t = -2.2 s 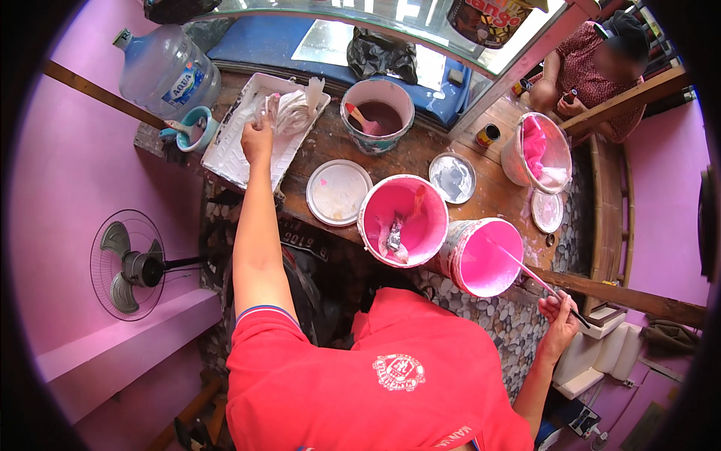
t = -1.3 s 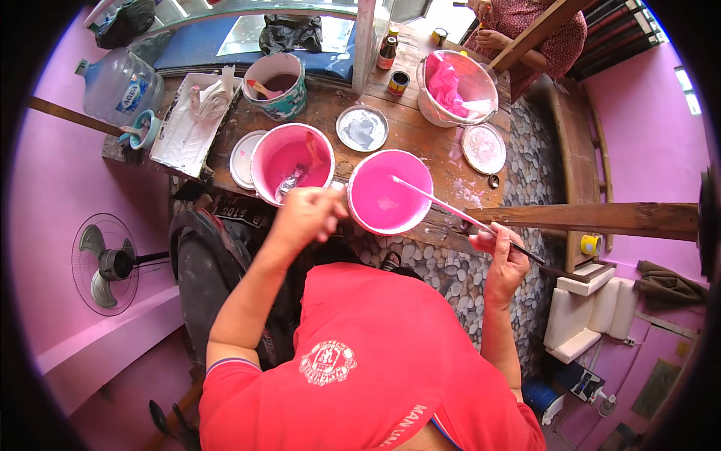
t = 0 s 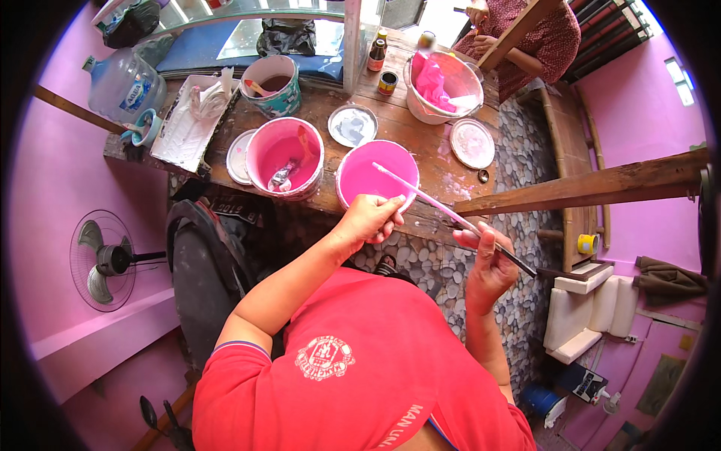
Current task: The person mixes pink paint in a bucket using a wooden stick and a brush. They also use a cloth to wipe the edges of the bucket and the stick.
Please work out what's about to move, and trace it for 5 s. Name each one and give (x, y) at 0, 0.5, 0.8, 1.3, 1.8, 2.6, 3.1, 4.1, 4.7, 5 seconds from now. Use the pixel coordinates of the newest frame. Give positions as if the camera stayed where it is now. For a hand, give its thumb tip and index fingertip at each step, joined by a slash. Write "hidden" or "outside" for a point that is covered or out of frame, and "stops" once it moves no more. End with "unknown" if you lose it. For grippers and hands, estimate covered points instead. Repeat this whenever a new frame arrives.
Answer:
long thin stirring stick coated in pink paint: (455, 216) (452, 222) (447, 223) (444, 223) (438, 224) (431, 206) (431, 208) (435, 233) (414, 247) (416, 234)
white bucket of bright pink paint: (377, 179) (377, 179) (377, 179) (377, 179) (377, 179) (378, 182) (378, 183) (386, 201) stops
left hand: (402, 197)/(397, 221) (397, 194)/(392, 216) (395, 193)/(393, 215) (395, 193)/(394, 214) (397, 193)/(394, 212) (350, 193)/(340, 197) (345, 189)/(336, 177) (366, 229)/(354, 206) stops
right hand: (489, 236)/(481, 225) (488, 242)/(479, 233) (480, 243)/(474, 233) (473, 243)/(467, 234) (458, 243)/(457, 236) (441, 209)/(439, 205) (440, 210)/(438, 207) (436, 241)/(437, 235) (414, 249)/(415, 244) (419, 242)/(420, 237)

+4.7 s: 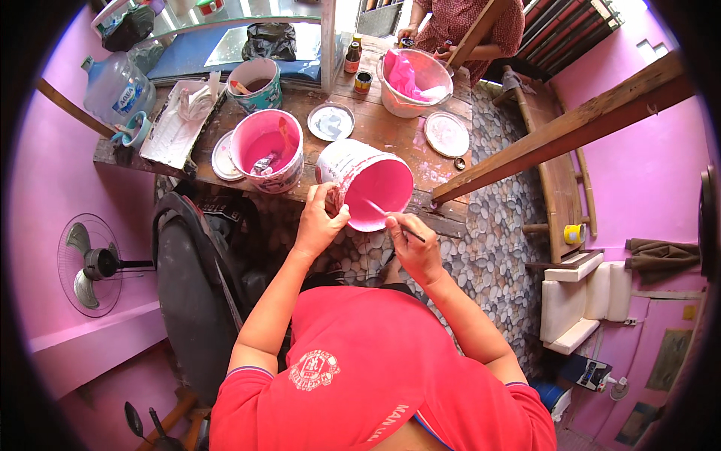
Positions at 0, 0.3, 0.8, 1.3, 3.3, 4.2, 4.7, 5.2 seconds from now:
long thin stirring stick coated in pink paint: (392, 219) (393, 207) (391, 218) (399, 208) (393, 211) (404, 201) (394, 214) (397, 208)
right hand: (392, 221)/(393, 216) (397, 214)/(398, 210) (393, 220)/(394, 214) (397, 214)/(398, 209) (390, 213)/(392, 209) (398, 205)/(400, 202) (392, 212)/(394, 210) (393, 209)/(394, 205)

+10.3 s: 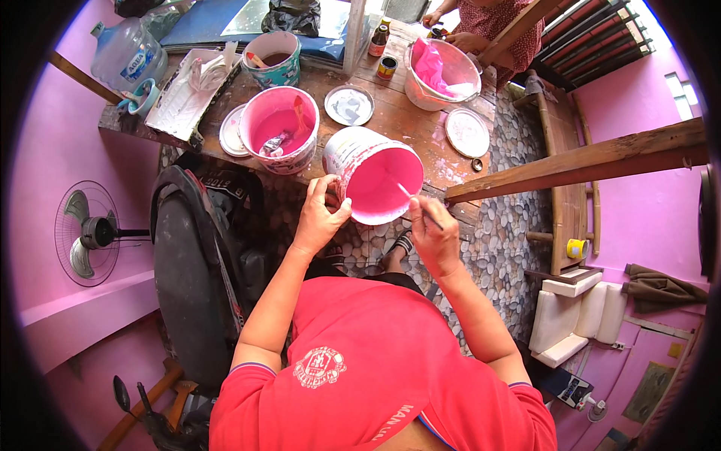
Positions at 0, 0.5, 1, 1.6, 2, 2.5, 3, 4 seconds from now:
long thin stirring stick coated in pink paint: (413, 200) (403, 213) (397, 210) (417, 200) (421, 202) (424, 201) (410, 210) (405, 209)

